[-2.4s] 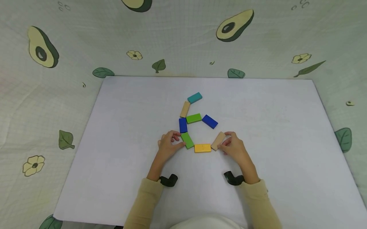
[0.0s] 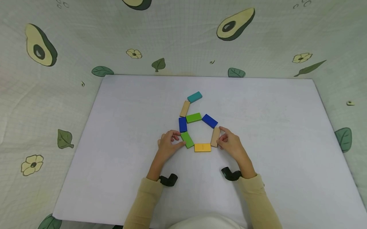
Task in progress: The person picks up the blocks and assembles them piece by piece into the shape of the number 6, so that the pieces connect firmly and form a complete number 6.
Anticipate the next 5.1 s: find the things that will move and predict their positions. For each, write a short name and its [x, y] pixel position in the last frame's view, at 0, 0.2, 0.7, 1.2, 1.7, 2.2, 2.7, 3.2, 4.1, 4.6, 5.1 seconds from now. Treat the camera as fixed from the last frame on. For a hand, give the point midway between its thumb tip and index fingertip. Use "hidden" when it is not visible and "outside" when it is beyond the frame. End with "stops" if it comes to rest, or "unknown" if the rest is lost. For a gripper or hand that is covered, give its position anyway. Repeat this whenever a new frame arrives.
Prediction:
left hand: [183, 139] [183, 140] [183, 140] [181, 137] [180, 115] [184, 111] [185, 113] [184, 110] [184, 110] [183, 112] [182, 114]
right hand: [221, 135] [221, 134] [225, 115] [212, 102] [204, 95] stops

